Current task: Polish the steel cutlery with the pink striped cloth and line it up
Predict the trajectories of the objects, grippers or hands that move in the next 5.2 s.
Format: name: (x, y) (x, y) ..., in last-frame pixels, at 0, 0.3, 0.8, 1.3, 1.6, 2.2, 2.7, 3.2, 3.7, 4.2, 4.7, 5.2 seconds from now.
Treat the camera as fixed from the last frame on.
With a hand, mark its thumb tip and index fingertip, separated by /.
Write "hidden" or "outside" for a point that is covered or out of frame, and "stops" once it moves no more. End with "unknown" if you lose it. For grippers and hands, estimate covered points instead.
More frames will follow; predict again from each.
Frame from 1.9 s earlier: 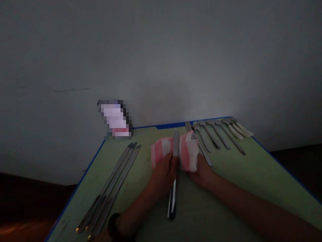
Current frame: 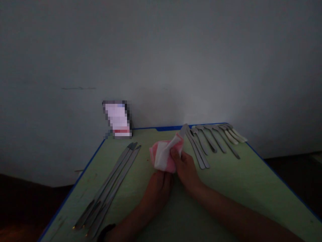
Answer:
pink and white striped cloth: (166, 154) (180, 141) (169, 151) (173, 149) (174, 147) (176, 145) (172, 148) (173, 150) (173, 151) (196, 124) (173, 150) (184, 138)
steel table knife: (172, 159) (176, 160) (174, 160) (175, 163) (178, 165) (176, 163) (174, 165) (177, 162) (177, 159) (190, 155) (181, 155) (184, 160)
left hand: (174, 173)/(175, 179) (173, 165)/(177, 168) (172, 169)/(175, 171) (176, 168)/(177, 175) (181, 172)/(180, 185) (177, 169)/(179, 174) (176, 168)/(178, 173) (175, 165)/(176, 179) (176, 169)/(177, 178) (182, 178)/(179, 192) (177, 173)/(177, 185) (181, 174)/(178, 190)
right hand: (173, 150)/(169, 159) (195, 133)/(184, 134) (178, 150)/(175, 151) (182, 145)/(178, 148) (186, 142)/(179, 148) (185, 140)/(180, 139) (180, 145)/(178, 145) (182, 144)/(177, 142) (182, 141)/(178, 147) (206, 120)/(200, 125) (184, 142)/(182, 155) (196, 135)/(191, 145)

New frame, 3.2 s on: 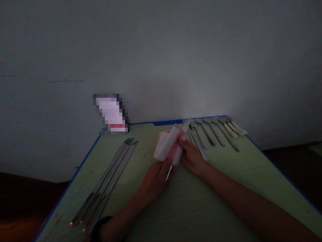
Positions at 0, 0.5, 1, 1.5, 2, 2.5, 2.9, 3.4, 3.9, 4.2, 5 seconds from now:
pink and white striped cloth: (170, 145) (169, 146) (194, 118) (169, 145) (180, 133) (166, 149) (164, 144) (197, 115) (169, 141) (170, 141) (197, 113)
steel table knife: (174, 157) (174, 154) (187, 149) (177, 150) (182, 154) (176, 153) (174, 146) (191, 148) (176, 147) (177, 149) (192, 150)
left hand: (171, 160)/(173, 174) (173, 164)/(175, 172) (178, 173)/(176, 187) (173, 168)/(174, 180) (178, 169)/(175, 185) (178, 170)/(180, 162) (173, 162)/(175, 175) (181, 177)/(177, 191) (176, 169)/(176, 180) (175, 172)/(177, 188) (183, 186)/(176, 201)
right hand: (179, 139)/(174, 137) (178, 136)/(175, 142) (204, 113)/(197, 118) (180, 137)/(179, 150) (193, 129)/(188, 139) (177, 144)/(174, 154) (174, 147)/(167, 153) (204, 116)/(198, 120) (179, 141)/(176, 154) (178, 142)/(177, 154) (205, 112)/(199, 115)

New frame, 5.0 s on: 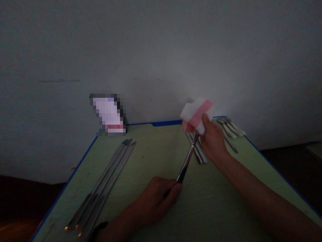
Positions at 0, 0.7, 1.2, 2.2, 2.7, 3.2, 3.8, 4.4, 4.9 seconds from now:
pink and white striped cloth: (196, 114) (176, 134) (180, 131) (185, 126) (182, 127) (179, 126) (187, 110) (173, 94) (180, 101)
steel table knife: (191, 152) (175, 159) (169, 151) (180, 153) (178, 152) (175, 150) (175, 135) (179, 100) (174, 119)
left hand: (181, 188)/(174, 204) (173, 169)/(175, 180) (167, 166)/(169, 177) (175, 170)/(174, 182) (173, 167)/(170, 183) (170, 164)/(177, 176) (170, 142)/(177, 152) (163, 117)/(162, 130) (165, 128)/(164, 139)
right hand: (205, 114)/(198, 116) (183, 136)/(175, 140) unknown

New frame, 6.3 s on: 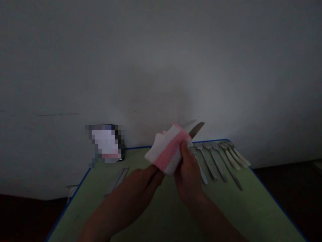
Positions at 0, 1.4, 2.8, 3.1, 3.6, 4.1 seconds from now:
pink and white striped cloth: (169, 149) (167, 150) (182, 150) (179, 194) (218, 189) (197, 204)
steel table knife: (179, 152) (188, 148) (192, 140) (172, 172) (185, 169) (192, 181)
left hand: (161, 176)/(162, 184) (168, 172)/(166, 192) (157, 169)/(157, 167) (154, 162)/(153, 158) (134, 163)/(131, 162) (171, 180)/(172, 184)
right hand: (186, 143)/(173, 140) (181, 151)/(171, 164) (191, 139)/(188, 151) (176, 180)/(178, 186) (212, 174)/(208, 179) (189, 186)/(193, 191)

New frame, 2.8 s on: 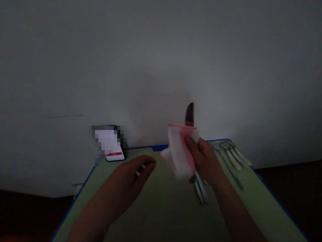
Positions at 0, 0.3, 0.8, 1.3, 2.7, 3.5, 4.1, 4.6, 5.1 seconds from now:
pink and white striped cloth: (180, 149) (176, 192) (215, 187) (194, 201) (189, 202) (204, 196) (209, 195) (189, 201) (203, 192)
steel table knife: (190, 140) (170, 170) (183, 168) (190, 179) (209, 178) (181, 179) (184, 175) stops
left hand: (156, 167)/(157, 166) (152, 161)/(152, 157) (134, 161)/(132, 161) (169, 178)/(170, 182) (170, 180)/(170, 184) (154, 183)/(150, 193) (151, 184)/(149, 196) (165, 190)/(167, 202) (154, 180)/(151, 189)
right hand: (188, 139)/(186, 150) (174, 178)/(176, 184) (209, 173)/(206, 178) (187, 184)/(191, 190) (174, 186)/(184, 191) (186, 180)/(199, 187) (192, 177)/(193, 183) (174, 189)/(186, 196) (189, 180)/(201, 187)

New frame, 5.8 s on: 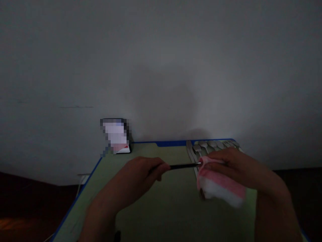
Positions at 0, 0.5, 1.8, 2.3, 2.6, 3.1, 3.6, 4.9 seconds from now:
pink and white striped cloth: (220, 183) (220, 172) (201, 192) (207, 193) (203, 197) (203, 191) (210, 190) (231, 183)
steel table knife: (196, 165) (201, 158) (182, 168) (186, 163) (183, 169) (185, 160) (188, 164) (194, 165)
left hand: (168, 168)/(164, 178) (158, 157)/(160, 157) (182, 159)/(172, 183) (172, 166)/(175, 161) (180, 171)/(182, 169) (163, 151)/(162, 155) (164, 160)/(163, 164) (149, 170)/(145, 179)
right hand: (205, 168)/(209, 176) (212, 165)/(205, 160) (187, 174)/(193, 175) (190, 175)/(195, 176) (187, 179)/(193, 181) (192, 168)/(192, 176) (195, 169)/(199, 178) (213, 164)/(219, 174)

